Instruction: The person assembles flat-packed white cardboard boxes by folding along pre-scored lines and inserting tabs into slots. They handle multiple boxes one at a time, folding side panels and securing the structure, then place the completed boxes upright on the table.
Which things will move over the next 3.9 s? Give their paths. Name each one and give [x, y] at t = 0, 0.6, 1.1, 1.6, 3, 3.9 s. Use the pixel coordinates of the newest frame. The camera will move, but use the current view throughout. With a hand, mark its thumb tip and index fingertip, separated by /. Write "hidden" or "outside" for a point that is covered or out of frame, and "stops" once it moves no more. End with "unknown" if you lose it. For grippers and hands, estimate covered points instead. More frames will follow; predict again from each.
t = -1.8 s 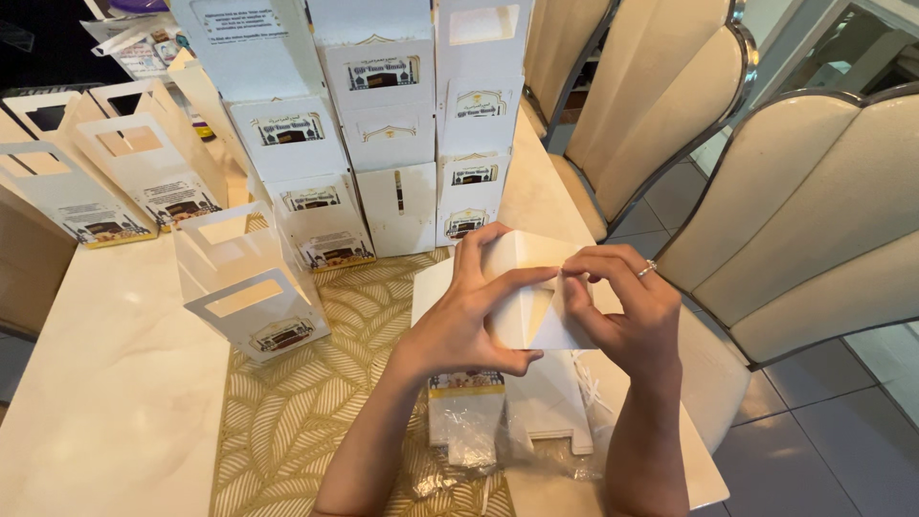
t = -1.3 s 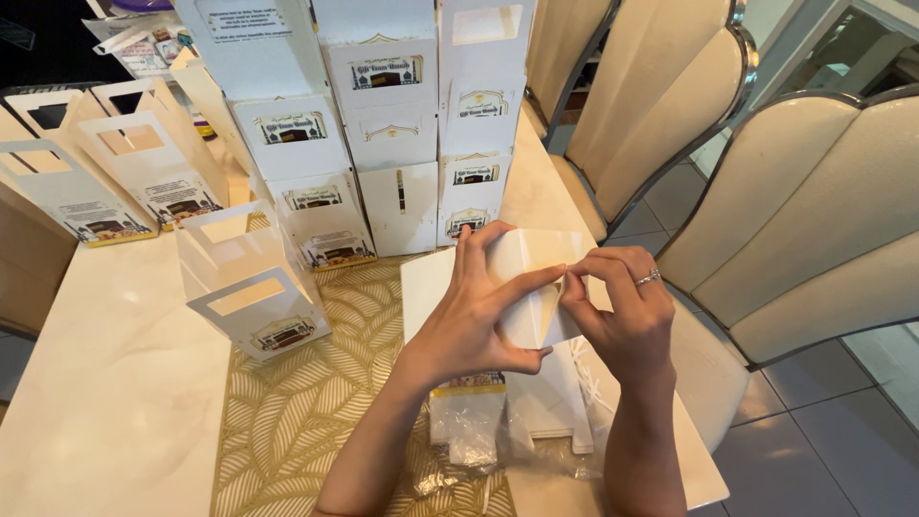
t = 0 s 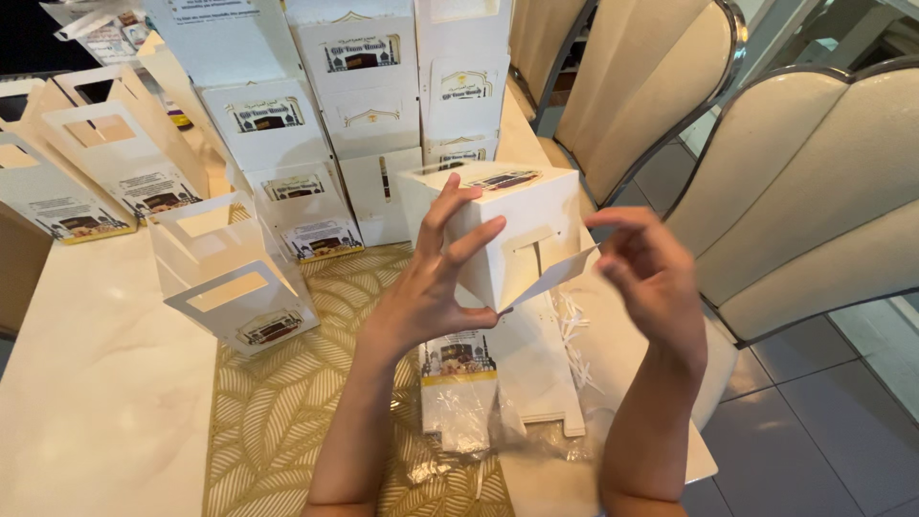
white cardboard gift box: [491, 233] [489, 205] [494, 200] [502, 199] [415, 302] [296, 223]
left hand: [496, 314]/[500, 227] [500, 309]/[499, 247] [503, 319]/[510, 262] [508, 318]/[513, 267] [300, 295]/[388, 270] [262, 401]/[157, 286]
right hand: [599, 253]/[601, 229] [559, 261]/[570, 246] [558, 256]/[571, 244] [557, 250]/[575, 243] [460, 388]/[464, 203] [378, 237]/[331, 211]

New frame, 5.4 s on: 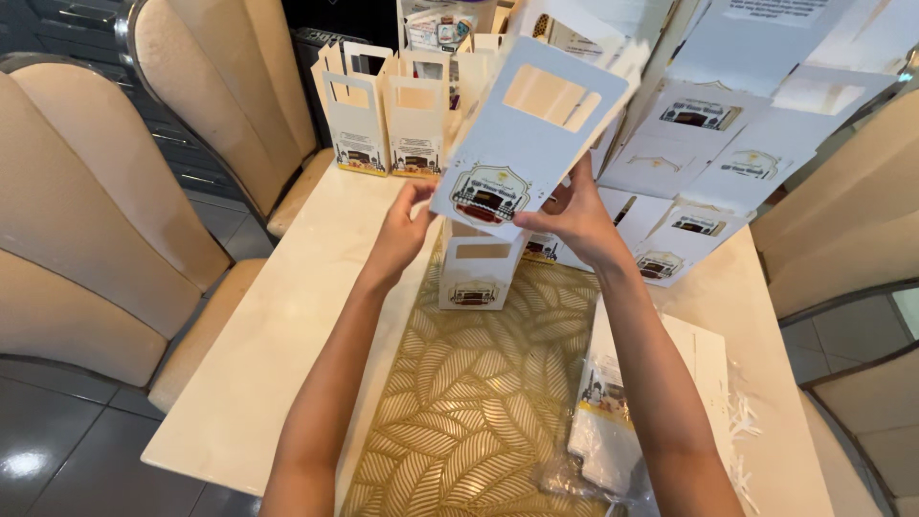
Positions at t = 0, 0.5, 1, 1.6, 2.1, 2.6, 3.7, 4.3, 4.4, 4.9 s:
white cardboard gift box: [534, 132] [543, 138] [541, 146] [527, 155] [480, 170] [486, 184] [416, 145] [449, 131] stops
left hand: [440, 202]/[440, 188] [439, 222]/[448, 190] [428, 212]/[443, 195] [422, 204]/[438, 187] [427, 196]/[438, 175] [465, 225]/[423, 155] [384, 194]/[404, 172] [412, 161]/[437, 151] [414, 163]/[430, 143] [427, 147]/[416, 114]
right hand: [520, 220]/[562, 134] [519, 228]/[533, 162] [523, 234]/[538, 162] [527, 249]/[535, 164] [510, 232]/[534, 158] [529, 215]/[523, 196] [522, 204]/[507, 187] [515, 198]/[512, 172] [521, 197]/[512, 174] [522, 201]/[516, 193]

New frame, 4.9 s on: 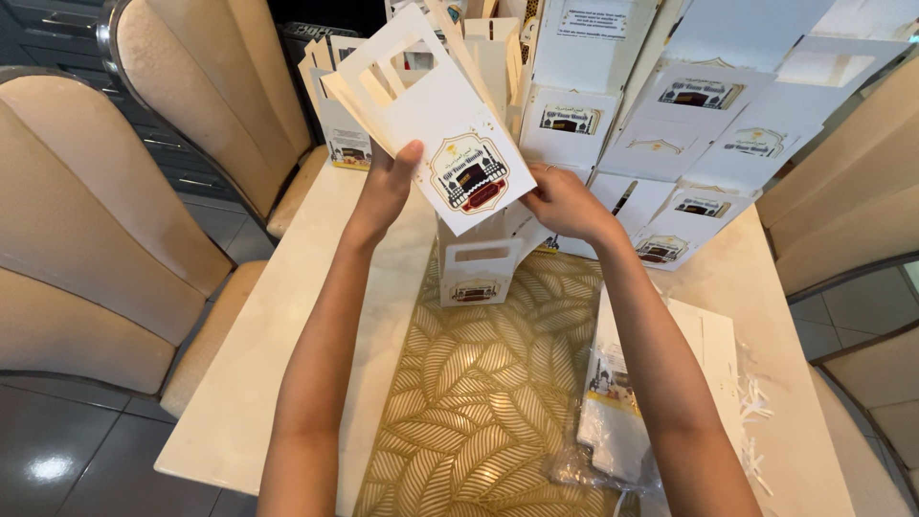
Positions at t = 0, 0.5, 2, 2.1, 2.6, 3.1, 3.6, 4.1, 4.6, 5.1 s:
white cardboard gift box: [438, 126] [463, 153] [471, 186] [471, 186] [481, 177] [458, 183] [458, 183] [457, 184] [464, 181] [474, 182]
white cardboard gift box: [481, 258] [481, 258] [481, 258] [481, 258] [476, 275] [465, 269] [465, 278] [464, 270] stops
left hand: [416, 145]/[404, 111] [453, 188]/[414, 123] [455, 223]/[409, 155] [452, 226]/[397, 157] [454, 259]/[424, 207] [428, 211]/[377, 163] [431, 230]/[379, 179] [507, 297]/[414, 269] [505, 288]/[419, 270] [504, 289]/[418, 271]
right hand: [517, 195]/[512, 186] [528, 175]/[525, 181] [503, 227]/[515, 170] [509, 212]/[523, 167] [487, 271]/[531, 204] [483, 281]/[508, 219] [508, 197]/[533, 144] [482, 179]/[505, 175] [491, 180]/[516, 179] [496, 185]/[516, 173]

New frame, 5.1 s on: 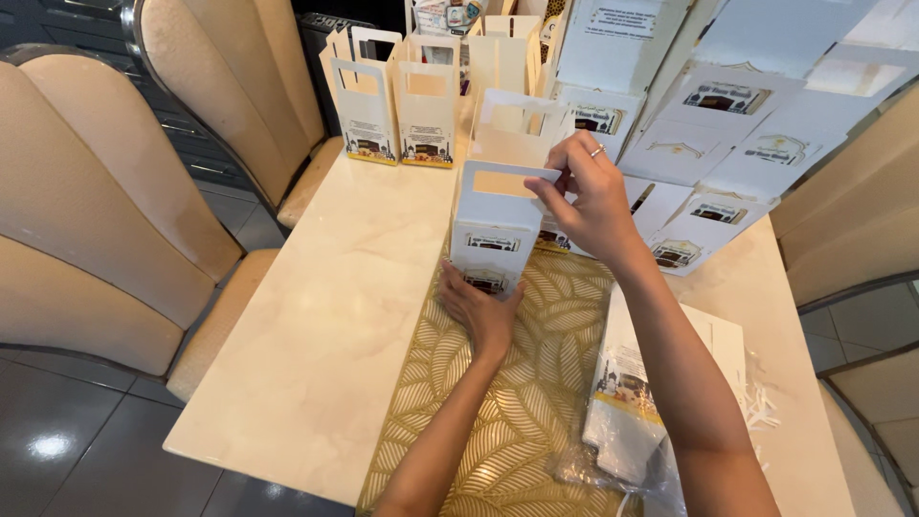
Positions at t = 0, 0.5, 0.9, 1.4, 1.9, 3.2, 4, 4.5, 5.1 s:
white cardboard gift box: [510, 175] [484, 163] [429, 132] [497, 129] [504, 148] [529, 161] stops
white cardboard gift box: [490, 260] [476, 244] [448, 218] [489, 211] [498, 225] [516, 241] stops
flat-packed white cardboard box: [668, 376] [668, 376] [668, 376] [668, 376] [668, 376] [668, 376] [673, 397] [685, 390] [723, 392]
left hand: [522, 285]/[439, 263] [510, 264]/[426, 253] [483, 242]/[403, 232] [512, 240]/[439, 217] [517, 251]/[442, 234] outside/[758, 461] [702, 510]/[749, 472] [738, 486]/[734, 465] [786, 426]/[769, 347]
right hand: [528, 181]/[549, 169] [635, 239]/[645, 211] [674, 285]/[677, 269] [666, 306]/[663, 292] [716, 337]/[714, 325] [761, 390]/[768, 393] [762, 393]/[759, 396] [760, 390]/[759, 395] [781, 395]/[753, 367]

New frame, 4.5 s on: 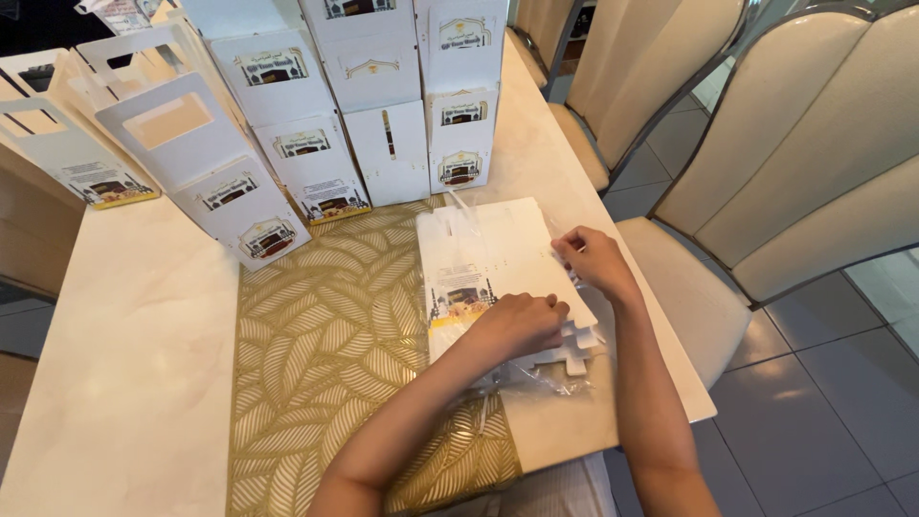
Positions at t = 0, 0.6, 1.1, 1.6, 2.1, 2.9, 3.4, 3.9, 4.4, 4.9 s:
flat-packed white cardboard box: [503, 276] [518, 261] [510, 258] [498, 269] [477, 271] [485, 260] [535, 268] [570, 228] [577, 233] [557, 216]
left hand: [558, 333]/[551, 318] [554, 265]/[518, 206] [557, 266]/[493, 202] [533, 268]/[509, 206] [506, 278]/[498, 226] [522, 277]/[508, 210] [474, 287]/[444, 243] [450, 307]/[431, 273] [473, 293]/[453, 257] [478, 253]/[457, 225]
right hand: [554, 245]/[559, 249] [552, 241]/[532, 229] [544, 237]/[516, 228] [530, 257]/[527, 225] [514, 255]/[517, 252] [533, 244]/[519, 239] [551, 249]/[539, 238] [610, 220]/[597, 199] [626, 220]/[617, 212] [618, 206]/[609, 183]

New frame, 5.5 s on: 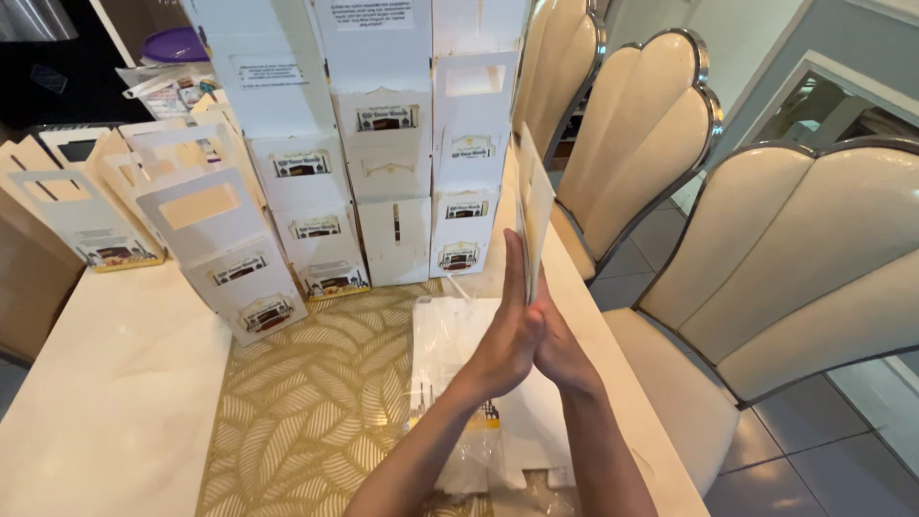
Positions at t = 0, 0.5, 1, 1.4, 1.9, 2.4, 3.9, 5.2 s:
flat-packed white cardboard box: [533, 215] [515, 270] [516, 257] [511, 250] [496, 255] [487, 290] [516, 294] [517, 237]
left hand: [530, 310]/[507, 232] [474, 274]/[496, 285] [493, 263]/[465, 223] [481, 259]/[448, 214] [452, 269]/[462, 248] [438, 261]/[448, 262] [481, 321]/[498, 283] [496, 339]/[423, 211]
right hand: [545, 317]/[529, 252] [603, 249]/[584, 240] [564, 258]/[532, 255] [565, 264]/[529, 241] [536, 277]/[572, 216] [506, 284]/[577, 211] [515, 351]/[518, 308] [555, 294]/[557, 286]

